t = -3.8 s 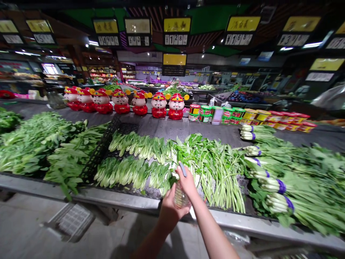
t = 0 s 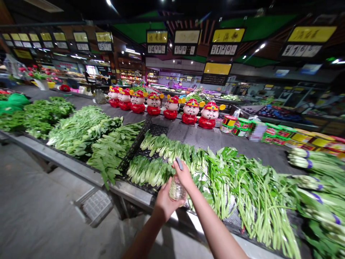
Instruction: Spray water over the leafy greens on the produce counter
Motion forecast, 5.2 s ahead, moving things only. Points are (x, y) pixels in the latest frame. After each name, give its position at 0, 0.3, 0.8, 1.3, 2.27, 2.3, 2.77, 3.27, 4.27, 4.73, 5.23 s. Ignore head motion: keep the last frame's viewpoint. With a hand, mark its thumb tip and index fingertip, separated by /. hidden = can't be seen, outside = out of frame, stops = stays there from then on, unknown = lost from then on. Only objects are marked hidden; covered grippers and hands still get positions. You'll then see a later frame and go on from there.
clear plastic spray bottle: (177, 186) (171, 179) (163, 177) (158, 177) (152, 174) (152, 174) (151, 177) (152, 185) (147, 200) (161, 207) (169, 214)
left hand: (184, 202)/(172, 178) (178, 194)/(168, 172) (169, 190)/(160, 169) (164, 191)/(155, 171) (158, 187)/(149, 168) (158, 187)/(149, 168) (157, 189)/(148, 170) (157, 198)/(149, 179) (153, 216)/(149, 197) (166, 226)/(158, 199) (175, 233)/(167, 205)
right hand: (174, 161)/(172, 163) (169, 156)/(167, 160) (162, 154)/(161, 157) (156, 155)/(156, 161) (149, 151)/(149, 157) (149, 151)/(149, 158) (149, 153)/(149, 157) (148, 160)/(149, 168) (143, 174)/(143, 183) (157, 178)/(157, 187) (165, 181)/(165, 191)

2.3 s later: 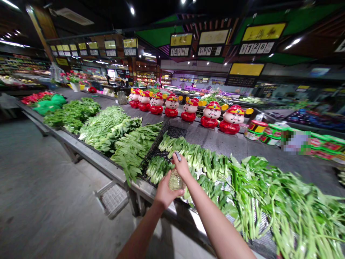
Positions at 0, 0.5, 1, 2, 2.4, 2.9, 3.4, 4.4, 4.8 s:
clear plastic spray bottle: (176, 177) (175, 180) (176, 189) (172, 204) (186, 213) (196, 222) (203, 223) (217, 229) (226, 239)
left hand: (183, 192)/(173, 170) (182, 194)/(172, 172) (182, 203)/(172, 181) (180, 221)/(174, 201) (193, 235)/(183, 204) (203, 244)/(192, 212) (211, 248)/(200, 215) (225, 258)/(213, 220) outside/(223, 230)
right hand: (174, 153)/(173, 160) (173, 156)/(172, 159) (172, 163)/(172, 170) (167, 176)/(166, 184) (182, 182)/(180, 191) (190, 187)/(189, 197) (198, 188)/(198, 200) (215, 195)/(210, 202) (224, 201)/(219, 211)

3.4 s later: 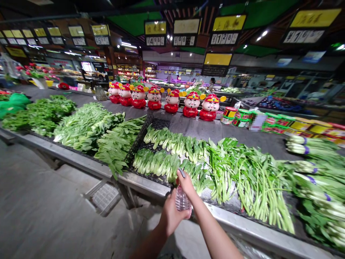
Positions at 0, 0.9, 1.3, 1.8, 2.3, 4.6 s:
clear plastic spray bottle: (182, 196) (193, 198) (200, 204) (206, 202) (207, 212) (222, 190)
left hand: (188, 213)/(180, 191) (198, 218)/(191, 192) (205, 227)/(198, 199) (208, 223)/(204, 190) (208, 236)/(204, 198) (228, 211)/(217, 177)
right hand: (178, 169)/(178, 179) (192, 172)/(189, 179) (198, 176)/(196, 185) (212, 178)/(207, 179) (213, 186)/(208, 188) unknown

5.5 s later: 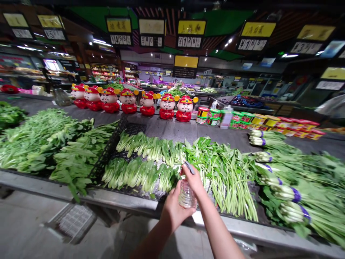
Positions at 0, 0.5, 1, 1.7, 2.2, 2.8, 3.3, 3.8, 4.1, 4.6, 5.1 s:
clear plastic spray bottle: (187, 191) (186, 191) (180, 184) (174, 186) (165, 179) (160, 184) (150, 176) (148, 180) (144, 180) (133, 175) (135, 178)
left hand: (193, 211)/(181, 181) (192, 210)/(180, 181) (187, 200)/(173, 176) (181, 204)/(167, 179) (173, 195)/(159, 172) (169, 198)/(156, 176) (159, 188)/(148, 168) (156, 194)/(144, 172) (152, 194)/(141, 172) (141, 185)/(133, 169) (142, 191)/(131, 171)
right hand: (184, 165)/(181, 170) (181, 165)/(178, 168) (173, 160)/(171, 163) (166, 164)/(165, 166) (158, 156)/(156, 162) (154, 159)/(153, 164) (143, 152)/(143, 159) (141, 157)/(141, 163) (137, 156)/(137, 163) (127, 149)/(129, 157) (130, 153)/(129, 158)

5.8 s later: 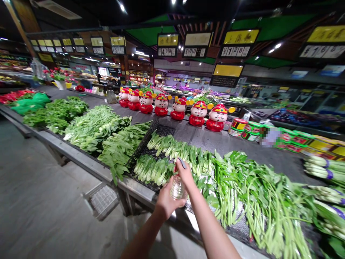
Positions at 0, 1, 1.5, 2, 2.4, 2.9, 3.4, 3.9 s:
clear plastic spray bottle: (178, 185) (200, 198) (197, 200) (190, 206) (183, 202) (182, 208) (193, 211) (206, 225)
left hand: (184, 202)/(174, 177) (208, 218)/(193, 188) (205, 217)/(191, 190) (197, 225)/(184, 196) (193, 219)/(176, 193) (192, 225)/(177, 199) unknown
right hand: (177, 159)/(175, 165) (197, 170)/(194, 177) (191, 172)/(188, 176) (183, 177)/(181, 184) (175, 174)/(171, 177) (170, 178)/(170, 185) (183, 180)/(179, 182) (193, 191)/(191, 198)

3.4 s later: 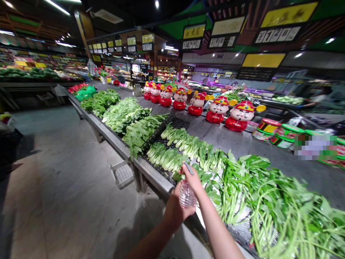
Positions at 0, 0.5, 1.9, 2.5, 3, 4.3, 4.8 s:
clear plastic spray bottle: (187, 191) (196, 206) outside (269, 244) (261, 235) outside outside
right hand: (183, 165)/(180, 167) (190, 176)/(189, 182) (255, 220)/(243, 215) (252, 197)/(248, 205) (254, 194)/(248, 200) (312, 241)/(295, 242) (336, 254)/(313, 244)

